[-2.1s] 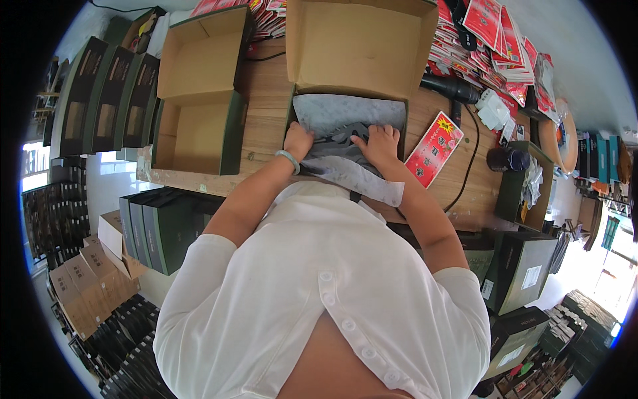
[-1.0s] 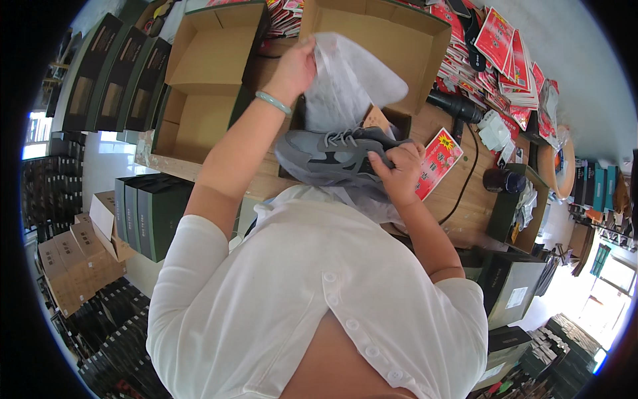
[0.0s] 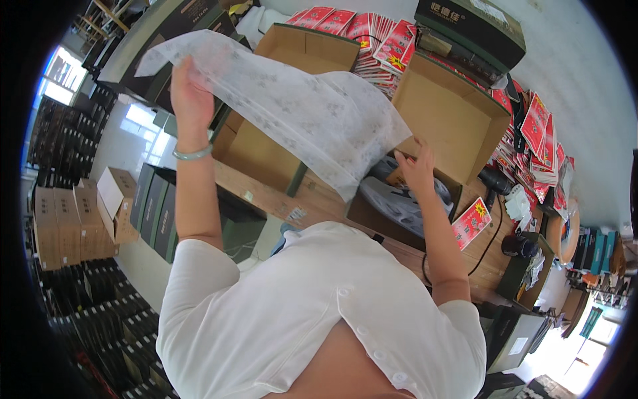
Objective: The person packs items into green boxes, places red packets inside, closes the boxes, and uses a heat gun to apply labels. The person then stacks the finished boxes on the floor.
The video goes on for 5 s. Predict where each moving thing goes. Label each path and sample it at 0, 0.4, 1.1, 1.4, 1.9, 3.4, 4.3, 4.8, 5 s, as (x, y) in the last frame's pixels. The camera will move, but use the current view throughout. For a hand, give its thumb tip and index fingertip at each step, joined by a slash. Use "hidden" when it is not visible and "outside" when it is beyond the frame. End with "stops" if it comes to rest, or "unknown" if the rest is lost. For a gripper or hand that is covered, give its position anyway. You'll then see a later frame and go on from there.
white patterned tissue paper: (284, 105) (320, 95) (310, 71) (309, 85) (296, 98) (307, 117) stops
green shoe box: (264, 145) (264, 145) (264, 145) (264, 145) (264, 145) (264, 145) (264, 145) (287, 135) (298, 139)
left hand: (185, 63)/(196, 48) (235, 44)/(246, 38) (269, 13)/(280, 15) (259, 110)/(266, 117) (239, 125)/(237, 123) (269, 135)/(268, 119) (250, 129)/(250, 114) (238, 160)/(222, 138) (248, 166)/(232, 146)
right hand: (397, 154)/(416, 139) (387, 138)/(399, 133) (290, 128)/(297, 122) (290, 138)/(291, 139) (291, 156)/(309, 142) (295, 151)/(311, 138) (303, 155)/(317, 135) (407, 231)/(420, 189) (407, 232)/(419, 201)

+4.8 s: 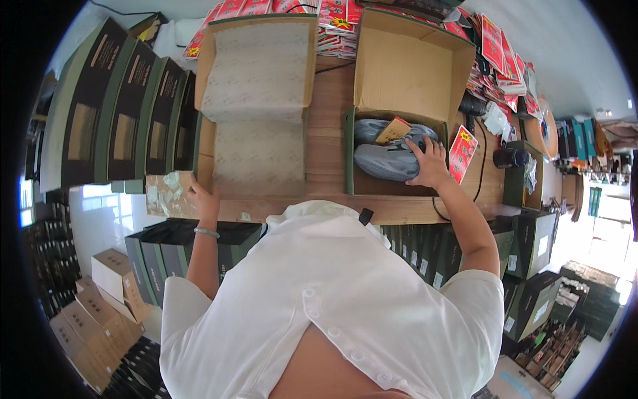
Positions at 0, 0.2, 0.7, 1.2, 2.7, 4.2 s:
gray sneaker: (394, 163) (395, 164) (351, 148) (266, 186) (262, 181) (272, 187)
green shoe box: (254, 140) (268, 139) stops
left hand: (215, 188)/(189, 174) (229, 188)/(203, 178) (242, 176)/(218, 160) (241, 148)/(248, 138) (219, 196)/(221, 183) (294, 176)/(280, 155)
right hand: (410, 183)/(408, 140) (412, 185)/(412, 152) (379, 181)/(377, 139) (302, 203)/(278, 170) (284, 196)/(275, 166) (410, 147)/(414, 129)

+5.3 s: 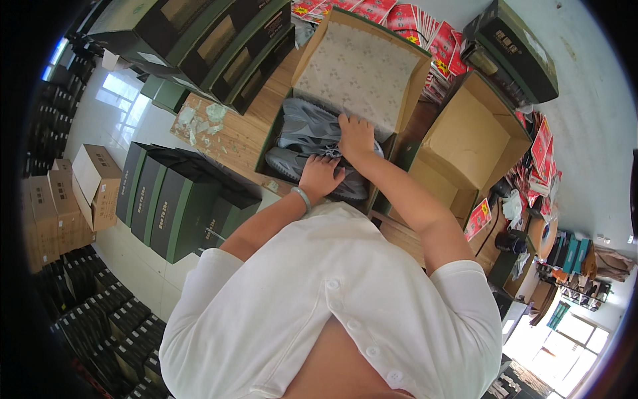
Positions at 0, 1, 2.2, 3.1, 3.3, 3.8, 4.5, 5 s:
white patterned tissue paper: (354, 78) (354, 78) (354, 78) (360, 91) (357, 87) (336, 149) (326, 164) (325, 158)
gray sneaker: (311, 172) (318, 178) (331, 186) (331, 186) (331, 186) (331, 186) hidden hidden
gray sneaker: (321, 128) (341, 128) (341, 128) (341, 128) (341, 128) hidden hidden hidden
red packet: (477, 218) (477, 218) (327, 144) (332, 151) (330, 151) stops
left hand: (342, 171)/(337, 160) (326, 171)/(327, 164) (305, 185)/(313, 179) (321, 172)/(327, 152) (320, 171)/(325, 152) (283, 152)/(289, 142) (268, 159)/(264, 129) (277, 157)/(264, 134)
right hand: (345, 138)/(344, 123) (477, 198)/(484, 200) (353, 147)/(359, 129) (397, 79)/(402, 73) (401, 79)/(406, 71) (350, 228)/(339, 220) (358, 238)/(352, 234) (340, 204)/(335, 196)

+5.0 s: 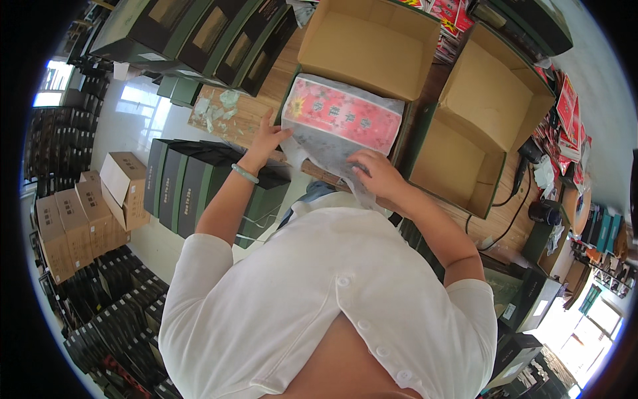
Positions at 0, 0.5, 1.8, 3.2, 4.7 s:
green shoe box: (344, 110) (344, 110) (344, 110) (341, 100) (266, 47)
left hand: (290, 132)/(276, 112) (284, 145)/(272, 121) (312, 169)/(300, 162) (250, 106)/(265, 106) (282, 106)/(282, 99)
right hand: (357, 172)/(351, 163) (343, 171)/(337, 165) (338, 174)/(344, 180) (419, 106)/(421, 98) (297, 226)/(234, 166)

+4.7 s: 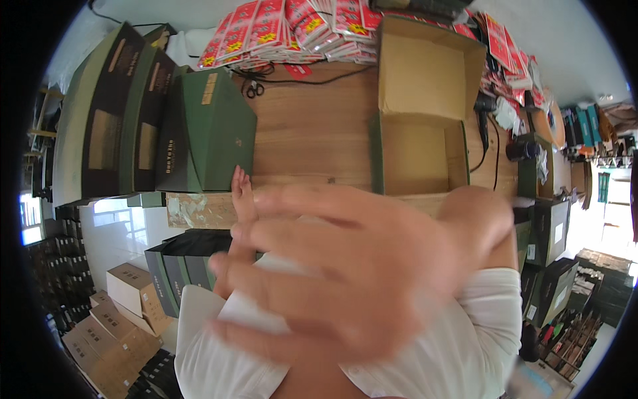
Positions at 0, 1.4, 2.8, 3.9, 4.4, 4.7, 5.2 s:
green shoe box with white labels: hidden (540, 174) (527, 124) (493, 169) (486, 173) (487, 171) (496, 175)
black heat gun: (484, 104) (484, 104) (473, 106) (507, 131) (499, 137) (500, 140) (504, 150)
left hand: (245, 176)/(242, 169) (289, 142)/(275, 133) (387, 157)/(359, 108) (426, 176)/(411, 124) (420, 170)/(403, 118) stops
right hand: (305, 326)/(244, 316) (578, 269)/(569, 274) (468, 126)/(470, 126) (509, 178)/(513, 154) (502, 186)/(511, 161) (501, 184)/(511, 160) (504, 195)/(513, 171)

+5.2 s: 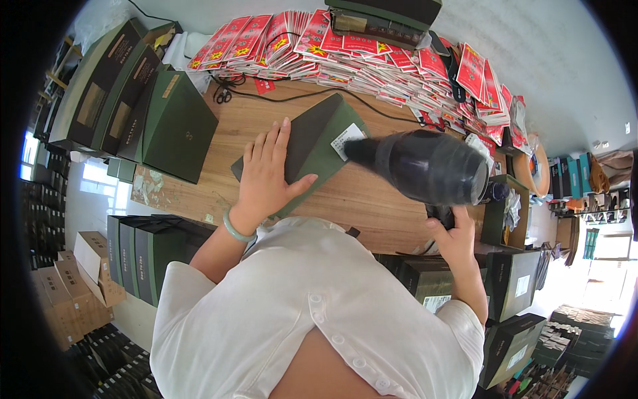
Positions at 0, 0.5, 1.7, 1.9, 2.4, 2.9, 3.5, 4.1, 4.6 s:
black heat gun: (427, 167) (426, 170) (435, 162) (432, 155) (424, 136) (426, 135) (427, 135) (419, 146) (422, 145)
right hand: (421, 220)/(440, 193) (421, 225)/(442, 200) (426, 217)/(445, 192) (425, 210)/(444, 185) (421, 194)/(442, 169) (423, 193)/(444, 169) (424, 194)/(446, 168) (419, 203)/(438, 172) (419, 205)/(440, 175)

